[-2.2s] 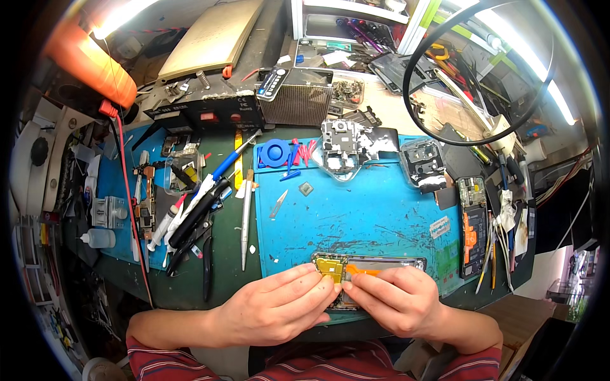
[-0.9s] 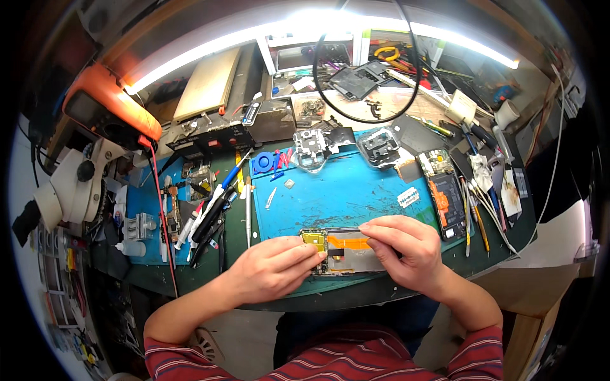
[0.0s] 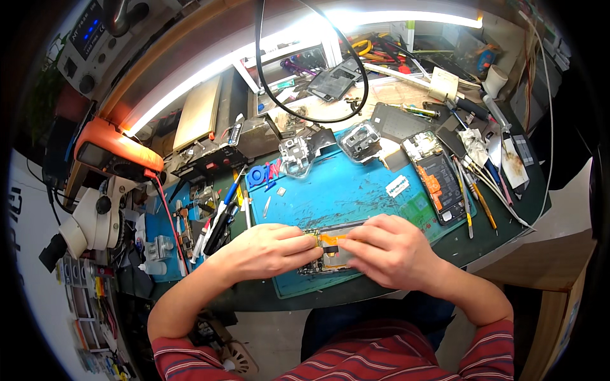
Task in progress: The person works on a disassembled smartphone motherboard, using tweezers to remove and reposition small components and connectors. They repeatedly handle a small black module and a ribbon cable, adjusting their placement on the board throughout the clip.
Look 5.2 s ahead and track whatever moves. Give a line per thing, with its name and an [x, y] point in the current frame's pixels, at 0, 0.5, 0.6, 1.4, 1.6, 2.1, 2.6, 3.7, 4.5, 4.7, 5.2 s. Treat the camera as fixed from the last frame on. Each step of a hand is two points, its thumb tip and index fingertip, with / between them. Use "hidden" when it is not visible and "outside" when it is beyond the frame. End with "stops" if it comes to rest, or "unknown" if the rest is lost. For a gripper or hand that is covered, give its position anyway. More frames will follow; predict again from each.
black phone battery with orange tab: [330, 84] [330, 84] [330, 84] [330, 84] [330, 84] [330, 84] [343, 78] [399, 95] [390, 262] [367, 246] [354, 245]
left hand: [297, 260]/[318, 250] [301, 258]/[318, 250] [302, 258]/[319, 249] [307, 259]/[321, 249] [311, 261]/[319, 250] [319, 251]/[338, 216] [256, 228]/[220, 197] [287, 239]/[286, 214] [350, 315]/[355, 302] [319, 285]/[309, 266] [324, 283]/[311, 256]
right hand: [353, 264]/[345, 242] [344, 290]/[339, 245] [345, 290]/[339, 246] [330, 296]/[336, 249] [346, 262]/[342, 219] [380, 297]/[359, 281] [356, 84]/[366, 68] [406, 86]/[390, 91] [408, 280]/[403, 241] [391, 265]/[375, 231] [380, 267]/[361, 234]

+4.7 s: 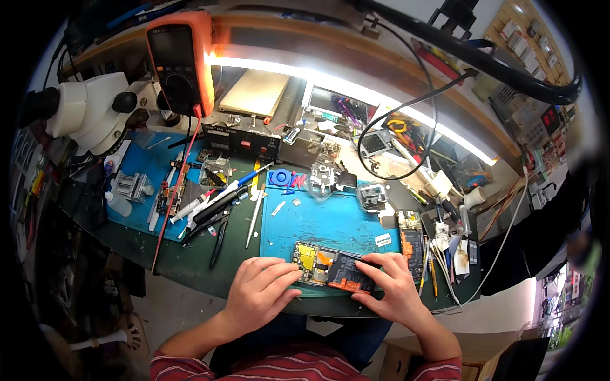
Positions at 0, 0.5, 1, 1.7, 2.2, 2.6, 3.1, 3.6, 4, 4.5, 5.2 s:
black phone battery with orange tab: [351, 273] [338, 266] stops
left hand: [297, 293]/[299, 274] [298, 293]/[299, 266] [297, 295]/[301, 270] [312, 310]/[318, 283] [320, 306]/[323, 278] [323, 305]/[324, 276] [327, 283]/[332, 263] [273, 210]/[268, 205] [274, 210]/[267, 198] [283, 257]/[282, 232] [272, 266]/[273, 240]
right hand: [357, 295]/[359, 265] [348, 294]/[346, 263] [348, 296]/[344, 263] [351, 296]/[352, 264] [342, 314]/[353, 283] [335, 315]/[346, 279] [376, 251]/[373, 246] [322, 174]/[323, 154] [326, 173]/[323, 160] [321, 273]/[299, 253] [314, 276]/[281, 258]

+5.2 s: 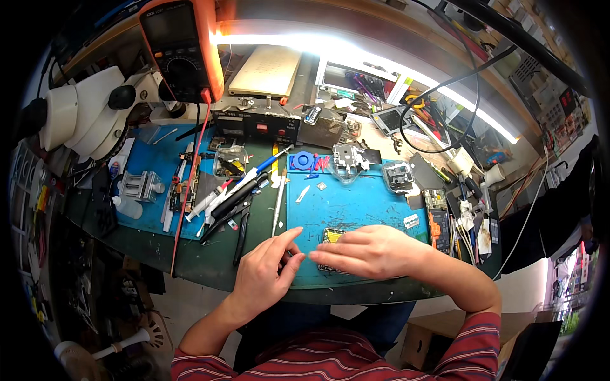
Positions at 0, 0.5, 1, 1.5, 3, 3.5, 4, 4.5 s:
metal tweezers: [452, 247] [452, 247] [457, 233] [417, 266] [378, 263] [377, 261] [377, 263] hidden
left hand: [299, 256]/[299, 229] [294, 263]/[293, 263] [281, 255]/[277, 221] [310, 262]/[319, 251] [299, 275]/[317, 263] [301, 272]/[319, 258] stops
right hand: [344, 263]/[311, 248] [468, 199]/[466, 194] [453, 235]/[457, 227] [383, 273]/[377, 260] [347, 277]/[351, 268] stops

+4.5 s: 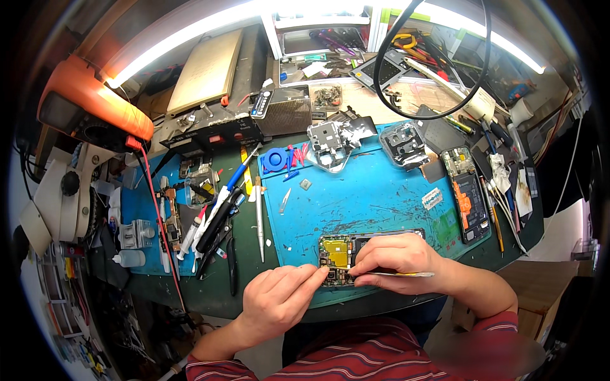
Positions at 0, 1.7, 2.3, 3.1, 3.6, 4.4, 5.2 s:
metal tweezers: hidden hidden [386, 277] [385, 275] [388, 271] [402, 261] [403, 263]
left hand: [308, 285]/[324, 269] [307, 287]/[324, 268] [306, 286]/[323, 269] [307, 287]/[324, 268] [308, 285]/[324, 268] [325, 271]/[349, 246] [329, 277]/[356, 256]

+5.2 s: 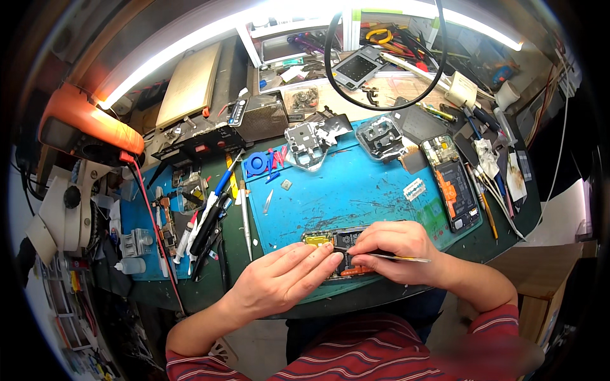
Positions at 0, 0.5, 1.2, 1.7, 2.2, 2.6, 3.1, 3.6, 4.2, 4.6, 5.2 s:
metal tweezers: [388, 256] [388, 254] [385, 264] [385, 265] [384, 267] [384, 267] [384, 266] [382, 263] [410, 218] stops
left hand: [316, 274]/[338, 251] [317, 273]/[341, 249] [311, 278]/[323, 258] [311, 290]/[325, 261] [311, 290]/[327, 261] [311, 288]/[327, 262] [308, 284]/[327, 263] [310, 280]/[328, 262] [321, 267]/[332, 252] [257, 217]/[268, 189] [256, 201]/[256, 168]
right hand: [355, 263]/[355, 253] [356, 261]/[358, 252] [354, 275]/[357, 266] unknown

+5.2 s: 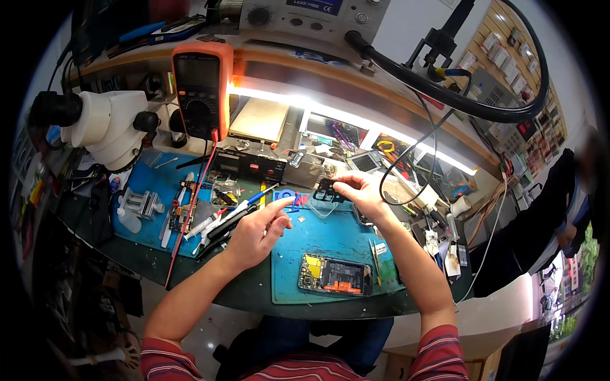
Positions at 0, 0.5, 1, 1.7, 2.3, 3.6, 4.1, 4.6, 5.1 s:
black motherboard cover plate: [330, 191] [344, 224] [333, 231] [336, 273] [352, 253] [330, 273] stops
left hand: [287, 219]/[291, 199] [287, 220]/[292, 198] [322, 228]/[321, 232] [287, 301]/[289, 280] [285, 305]/[301, 282] [282, 297]/[294, 276] [280, 290]/[298, 271] stops
right hand: [334, 187]/[332, 180] [347, 225]/[346, 217] [334, 247]/[338, 220] [338, 290]/[338, 261] [348, 271]/[353, 240] [332, 293]/[330, 262] stops

